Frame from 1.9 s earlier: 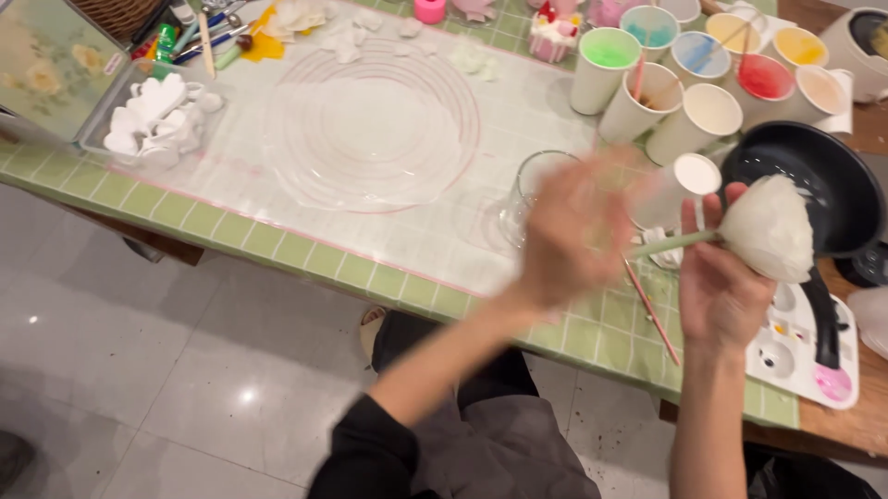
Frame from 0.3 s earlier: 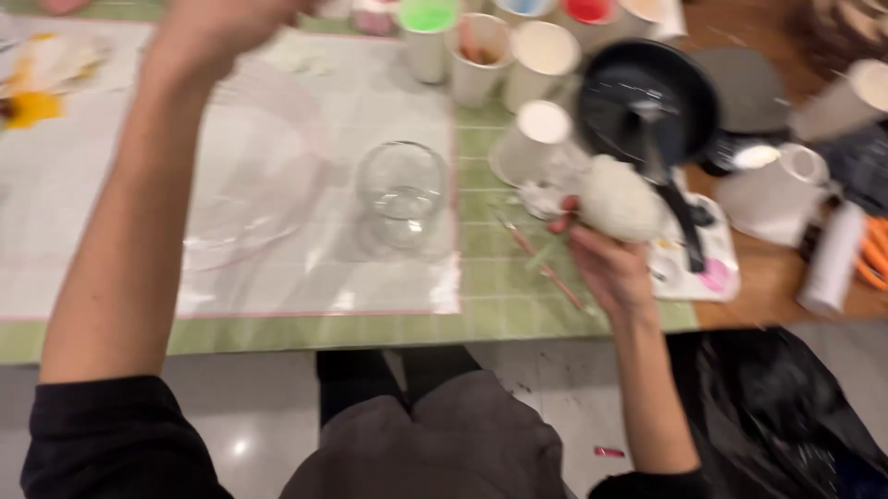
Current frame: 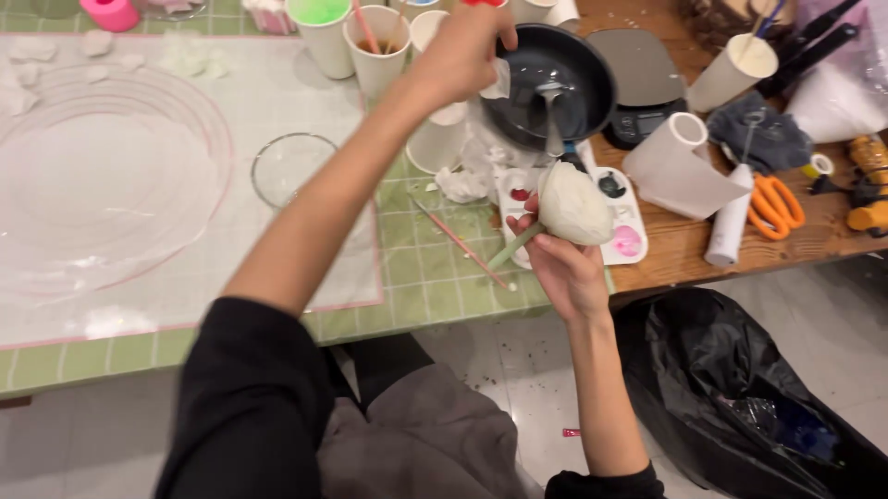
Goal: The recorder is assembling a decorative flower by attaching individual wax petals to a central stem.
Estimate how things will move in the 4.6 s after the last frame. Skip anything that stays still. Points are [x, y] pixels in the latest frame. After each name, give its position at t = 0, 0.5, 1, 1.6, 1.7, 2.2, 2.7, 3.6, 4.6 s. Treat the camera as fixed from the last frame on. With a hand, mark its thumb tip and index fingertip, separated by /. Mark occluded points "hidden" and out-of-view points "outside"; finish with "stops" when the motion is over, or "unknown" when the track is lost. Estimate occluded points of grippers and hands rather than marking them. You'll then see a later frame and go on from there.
white wax flower with green stem: [573, 205] [644, 206] [651, 195] [643, 180] [639, 174] [613, 166] [607, 174] [639, 175] [607, 183]
white wax petal: [495, 79] hidden hidden [525, 79] [535, 85] hidden hidden hidden hidden
left hand: [484, 65]/[504, 44] [515, 89]/[524, 83] [527, 90]/[536, 90] [518, 70]/[515, 57] [532, 71]/[528, 61] [560, 124]/[572, 103] [567, 138]/[576, 105] [573, 203]/[584, 176] [551, 211]/[555, 181]
right hand: [539, 239]/[540, 202] [614, 240]/[619, 191] [635, 234]/[623, 182] [629, 216]/[616, 164] [626, 207]/[606, 154] [592, 200]/[588, 165] [567, 208]/[582, 159] [616, 219]/[613, 150] [572, 221]/[566, 176]

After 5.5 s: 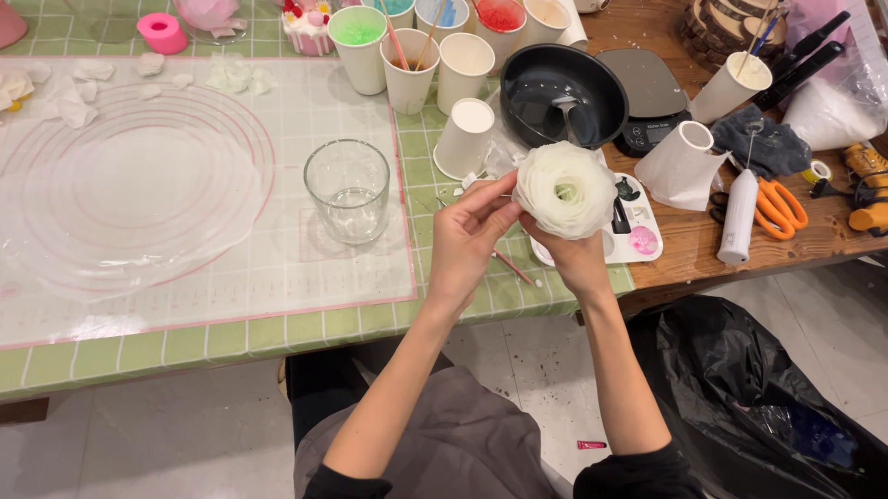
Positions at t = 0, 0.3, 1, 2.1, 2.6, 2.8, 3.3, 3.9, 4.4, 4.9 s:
white wax flower with green stem: [565, 190] [565, 193] [574, 214] [561, 209] [686, 174] [803, 111] [834, 38] outside outside outside
left hand: [518, 207]/[520, 170] [509, 195]/[513, 168] [520, 221]/[520, 188] [505, 209]/[501, 177] outside unknown
right hand: [524, 219]/[534, 186] [523, 222]/[524, 192] [540, 235]/[545, 196] [526, 228]/[530, 200] [624, 197]/[655, 152] [721, 135]/[754, 102] [766, 62]/[797, 28] [778, 11]/outside [781, 6]/outside [764, 7]/outside

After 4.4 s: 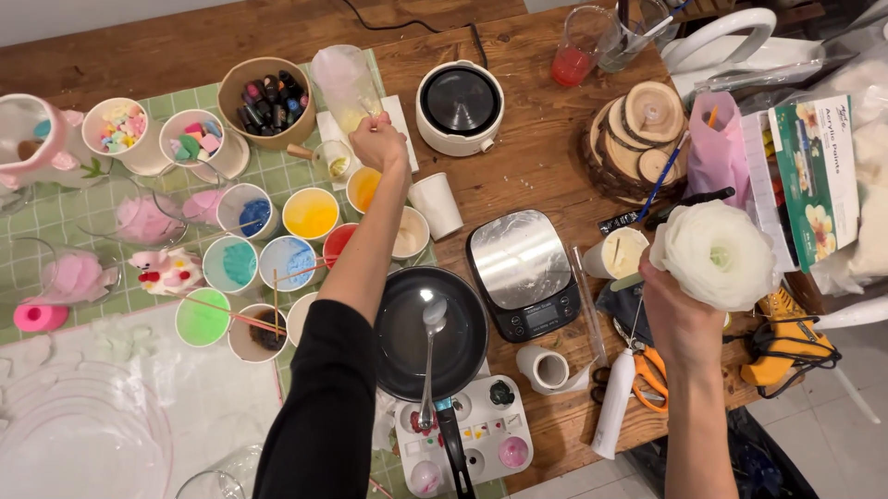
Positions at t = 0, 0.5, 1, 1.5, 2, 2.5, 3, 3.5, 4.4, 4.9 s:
white wax flower with green stem: [715, 255] [693, 242] [686, 248] [696, 248] [693, 262] [664, 316] outside outside outside outside
left hand: [383, 112]/[388, 124] [413, 137]/[389, 136] [502, 144]/[504, 154] [480, 141]/[481, 148] [477, 144]/[488, 144] [534, 100]/[545, 96] outside outside outside outside
right hand: [643, 271]/[677, 234] [629, 261]/[665, 219] [623, 267]/[653, 228] [631, 267]/[660, 231] [630, 282]/[655, 245] [594, 337]/[618, 294] outside outside outside outside

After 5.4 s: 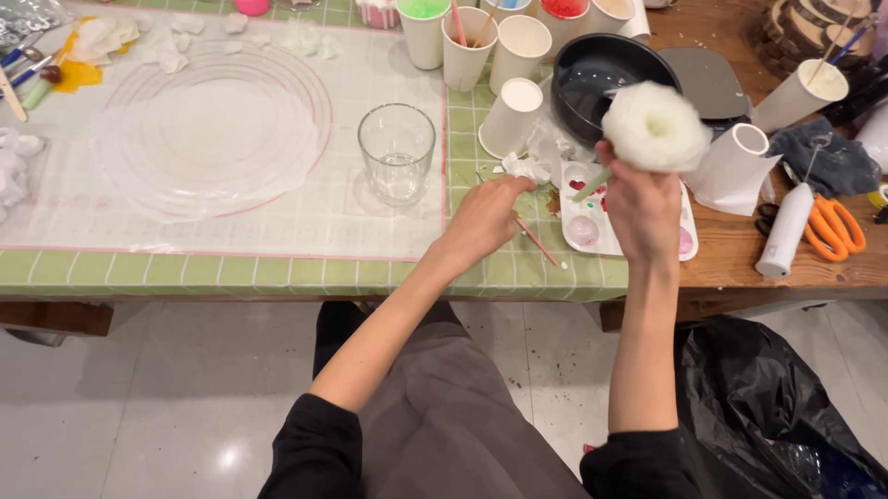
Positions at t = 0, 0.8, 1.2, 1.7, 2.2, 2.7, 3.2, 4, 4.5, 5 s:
white wax flower with green stem: [653, 128] [595, 141] [584, 140] [579, 133] [557, 132] [552, 136] [558, 161] [654, 185] [678, 165] [650, 135]
left hand: [509, 219]/[530, 187] [412, 122]/[431, 91] [159, 40]/[157, 35] [78, 43]/[75, 39] [115, 64]/[93, 39] [59, 11]/[51, 15] unknown
right hand: [616, 162]/[632, 120] [554, 177]/[567, 132] [547, 175]/[553, 137] [543, 169]/[553, 126] [524, 169]/[528, 126] [518, 174]/[523, 131] [519, 196]/[529, 157] [625, 219]/[625, 163] [654, 205]/[642, 142] [616, 166]/[621, 109]

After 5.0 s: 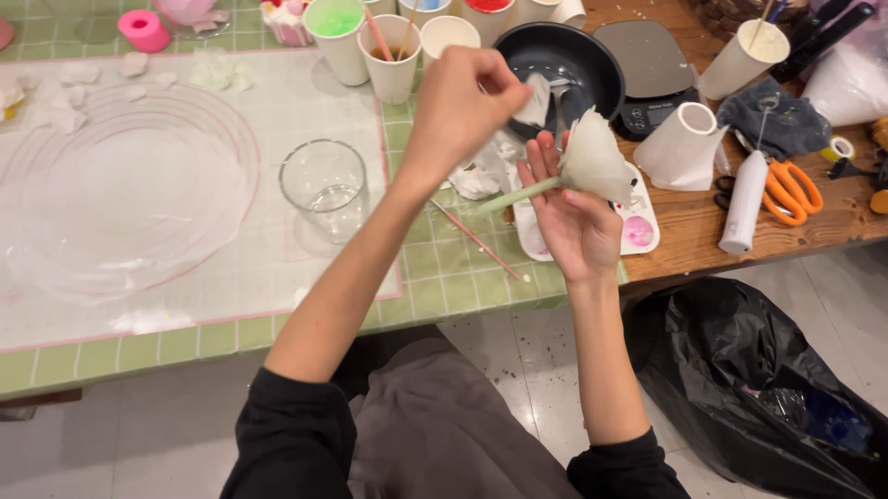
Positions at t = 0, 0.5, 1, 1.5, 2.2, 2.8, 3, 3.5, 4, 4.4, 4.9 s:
white wax flower with green stem: [595, 161] [561, 160] [561, 166] [566, 162] [515, 168] [488, 224] [477, 234] [482, 244] [478, 232] [494, 221] [518, 182]
white wax petal: [534, 100] [509, 133] hidden hidden hidden hidden hidden hidden hidden hidden hidden
left hand: [524, 86]/[510, 93] [503, 138]/[489, 149] [509, 146]/[504, 158] [502, 168]/[507, 148] [490, 189]/[474, 149] [456, 242]/[459, 186] [444, 247]/[450, 192] [446, 253]/[456, 204] [448, 241]/[458, 192] [458, 229]/[469, 182] [477, 191]/[479, 160]
right hand: [565, 197]/[563, 134] [517, 191]/[534, 140] [513, 188]/[535, 148] [523, 185]/[540, 148] [497, 197]/[507, 162] [466, 240]/[487, 180] [463, 242]/[477, 195] [468, 244]/[483, 206] [463, 240]/[476, 191] [476, 236]/[479, 195] [494, 210]/[503, 165]

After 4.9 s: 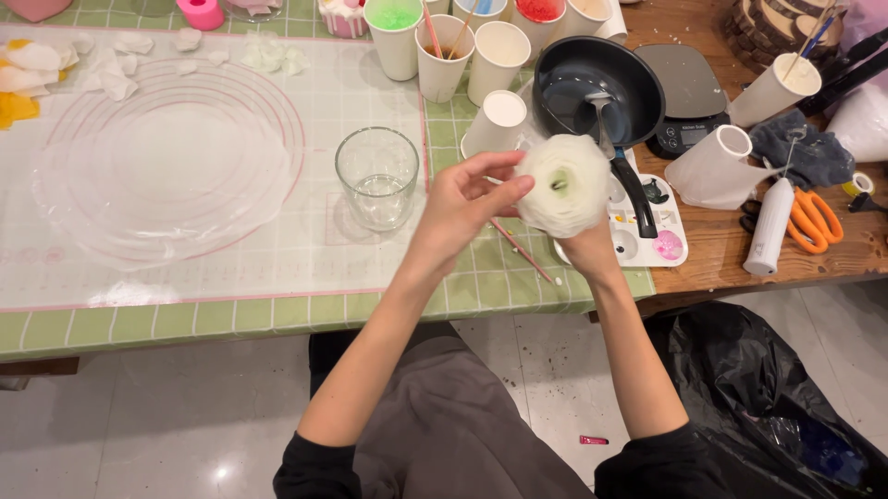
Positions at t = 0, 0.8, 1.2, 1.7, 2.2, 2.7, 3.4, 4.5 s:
white wax flower with green stem: [562, 184] [616, 175] [623, 198] [612, 190] [603, 186] [599, 186] [606, 199] [602, 204]
left hand: [528, 188]/[528, 159] [578, 182]/[571, 157] [597, 231]/[618, 159] [591, 218]/[602, 156] [577, 229]/[603, 150] [574, 222]/[593, 160] [562, 231]/[604, 171] [556, 248]/[545, 155]
right hand: [532, 211]/[544, 168] [617, 223]/[568, 169] [637, 249]/[574, 196] [631, 234]/[563, 191] [632, 215]/[549, 176] [627, 216]/[552, 185] [645, 230]/[561, 199] [604, 264]/[548, 189]

